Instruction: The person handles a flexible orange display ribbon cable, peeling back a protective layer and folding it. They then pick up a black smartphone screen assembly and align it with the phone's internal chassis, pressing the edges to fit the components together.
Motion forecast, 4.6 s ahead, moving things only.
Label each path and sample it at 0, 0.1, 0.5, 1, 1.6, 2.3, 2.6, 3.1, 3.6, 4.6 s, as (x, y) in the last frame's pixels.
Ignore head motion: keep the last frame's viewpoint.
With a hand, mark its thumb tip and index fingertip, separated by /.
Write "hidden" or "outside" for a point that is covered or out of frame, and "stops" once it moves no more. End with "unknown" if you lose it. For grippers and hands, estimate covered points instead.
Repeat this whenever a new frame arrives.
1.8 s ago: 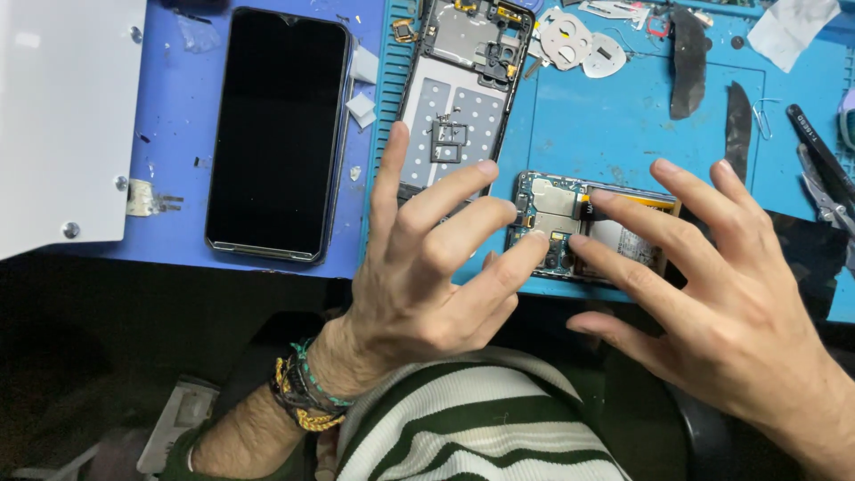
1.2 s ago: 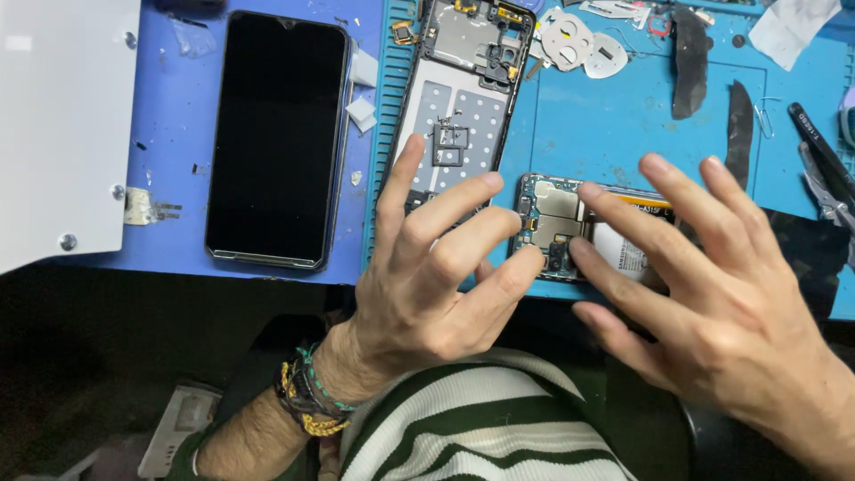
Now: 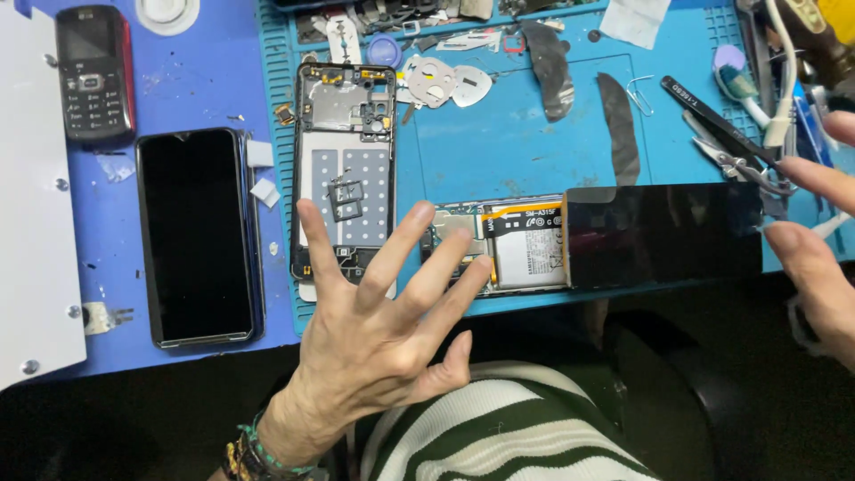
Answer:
phone chassis with battery and circuit board: (497, 246) (495, 245) (501, 245) (487, 220) stops
left hand: (472, 333)/(490, 259) (471, 333)/(491, 260) (506, 330)/(518, 262) (604, 340)/(645, 319) (663, 372)/(757, 259) (473, 312)/(482, 311) (498, 288)/(514, 289) (501, 257)/(490, 255) (468, 263)/(466, 257) (491, 266)/(496, 273)

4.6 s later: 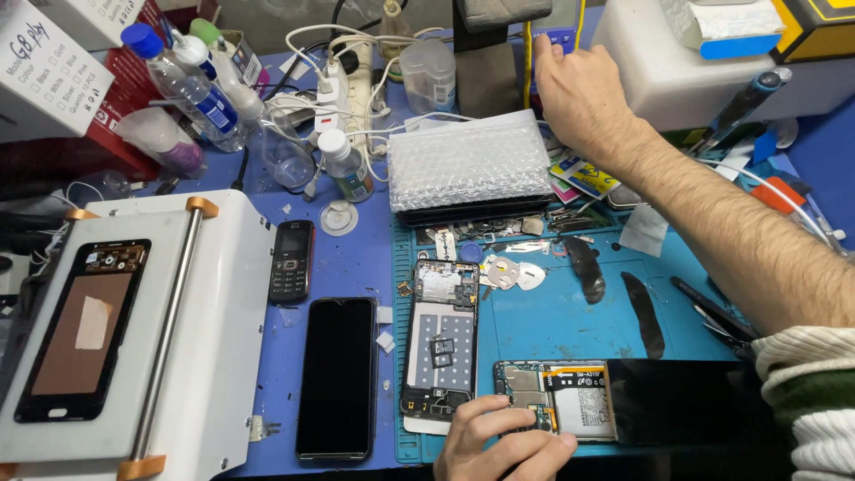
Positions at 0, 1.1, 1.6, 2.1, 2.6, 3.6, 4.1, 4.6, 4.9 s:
black smartphone screen assembly: (689, 401) (689, 401) (689, 401) (681, 409) (681, 393) (711, 379) (682, 376) stops
phone chassis with battery and circuit board: (553, 400) (553, 400) (553, 400) (564, 404) (565, 396) (557, 390) (584, 393) (581, 394) (607, 396)
left hand: (566, 440)/(571, 445) (555, 459)/(578, 445) (590, 458)/(583, 358) (578, 452)/(598, 346) (593, 439)/(594, 343) (706, 447)/(709, 304) (602, 429)/(539, 284) (615, 442)/(568, 298) (650, 453)/(607, 327)
right hand: (547, 61)/(549, 45) (563, 86)/(558, 70) (763, 311)/(748, 266) (714, 466)/(680, 364) (725, 445)/(689, 361) (751, 437)/(707, 327) (741, 424)/(697, 327) stops

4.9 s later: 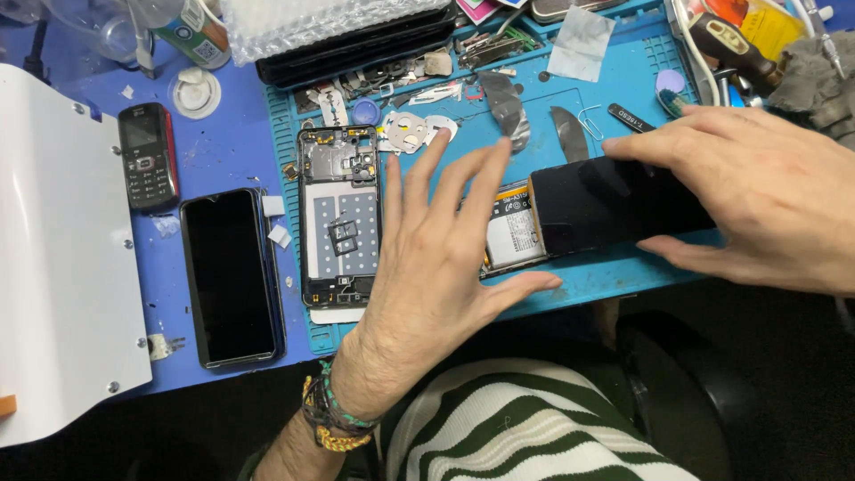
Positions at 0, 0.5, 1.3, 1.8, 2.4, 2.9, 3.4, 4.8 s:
black smartphone screen assembly: (617, 203) (617, 203) (617, 207) (618, 210) (624, 210) (677, 216) (768, 187) (781, 175)
left hand: (561, 284)/(505, 148) (564, 283)/(509, 167) (568, 289)/(532, 175) (565, 289)/(534, 180) (613, 274)/(565, 125) (626, 254)/(616, 101) (647, 249)/(608, 91) (645, 242)/(620, 92)
right hand: (667, 233)/(620, 139) (666, 232)/(616, 142) (661, 237)/(615, 148) (661, 241)/(615, 153) (661, 243)/(614, 150) (673, 259)/(640, 144) outside (786, 117)/(746, 106)

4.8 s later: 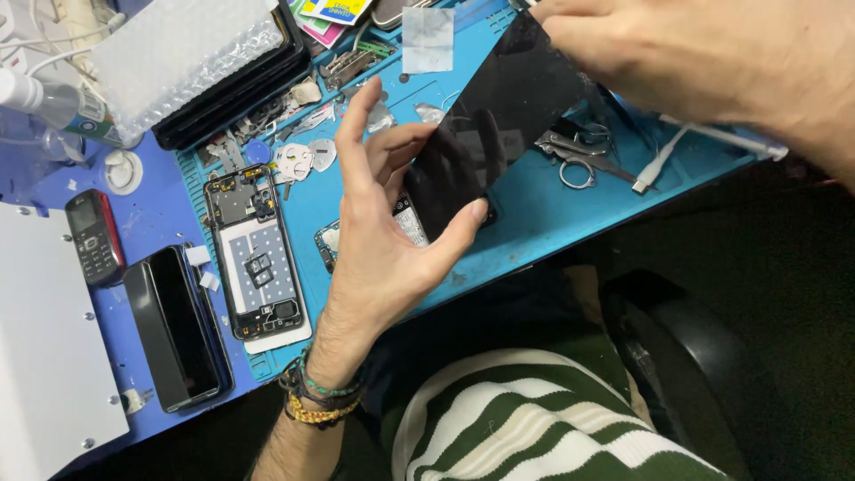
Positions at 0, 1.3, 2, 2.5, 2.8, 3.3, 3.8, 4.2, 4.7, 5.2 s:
black smartphone screen assembly: (497, 123) (494, 119) (494, 122) (490, 126) (493, 129) (500, 133) (490, 115) (486, 111) (479, 106) (484, 100)
phone chassis with battery and circuit board: (407, 224) (405, 223) (404, 224) (405, 223) (405, 223) (342, 238) (328, 239) (322, 238) stops
white charging cable: (521, 5) (456, 27) (460, 25) (460, 31) (463, 27) (468, 36) (487, 24) (489, 20) (480, 15) (474, 13)
left hand: (473, 209)/(373, 86) (470, 209)/(367, 84) (471, 211)/(365, 85) (473, 213)/(361, 90) (474, 213)/(365, 91) (471, 235)/(415, 94) (465, 202)/(404, 72) (467, 204)/(411, 70) (466, 201)/(404, 68) (464, 200)/(394, 58)
right hand: (581, 53)/(539, 55) (548, 151)/(516, 153) (563, 124)/(534, 127) (536, 126)/(543, 137) (542, 114)/(544, 124) (544, 113)/(540, 118) (535, 100)/(524, 100) (527, 97)/(511, 90) (529, 91)/(509, 74) (525, 93)/(503, 67)

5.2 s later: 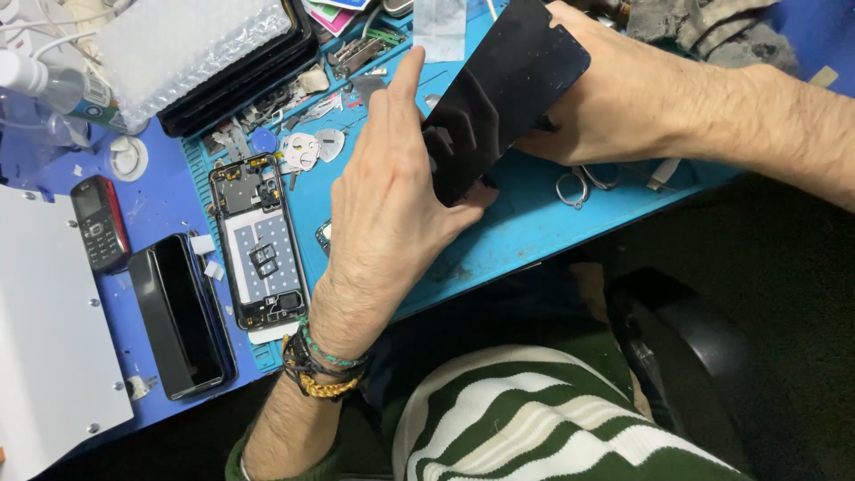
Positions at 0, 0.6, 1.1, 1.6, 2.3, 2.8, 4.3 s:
black smartphone screen assembly: (502, 96) (498, 94) (480, 101) (477, 100) (478, 92) (495, 87) (502, 84)
white charging cable: (490, 9) outside outside outside outside outside outside
left hand: (477, 197)/(414, 50) (460, 212)/(419, 69) (444, 216)/(377, 64) (440, 214)/(372, 76) (442, 209)/(369, 77) (448, 205)/(388, 71) (470, 201)/(396, 50)
right hand: (541, 92)/(520, 64) (543, 98)/(519, 61) (531, 111)/(500, 75) (532, 125)/(497, 81) (535, 129)/(498, 67) (517, 137)/(483, 80) (518, 93)/(503, 38)

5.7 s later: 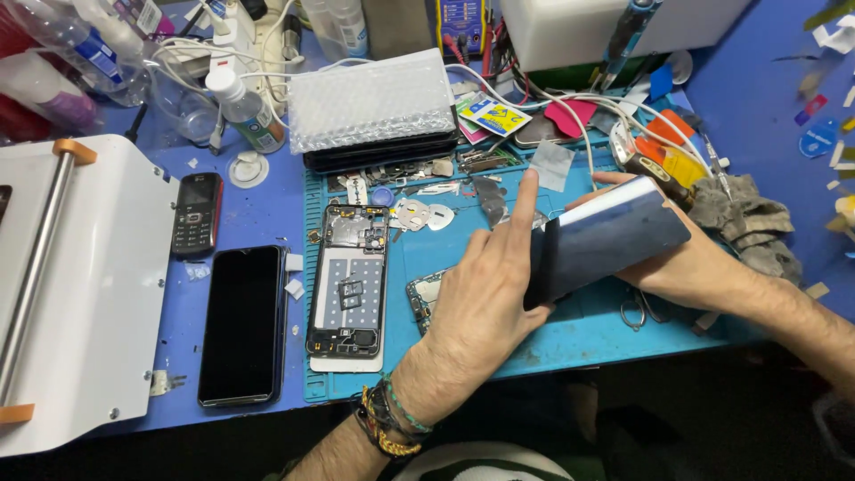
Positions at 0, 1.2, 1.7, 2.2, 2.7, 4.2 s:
black smartphone screen assembly: (604, 240) (586, 242) stops
phone chassis with battery and circuit board: (427, 297) (498, 292) (500, 297) stops
left hand: (542, 311)/(528, 175) (551, 328)/(484, 202) (540, 321)/(484, 201) (534, 320)/(489, 202) (537, 321)/(491, 203) (540, 324)/(502, 210)

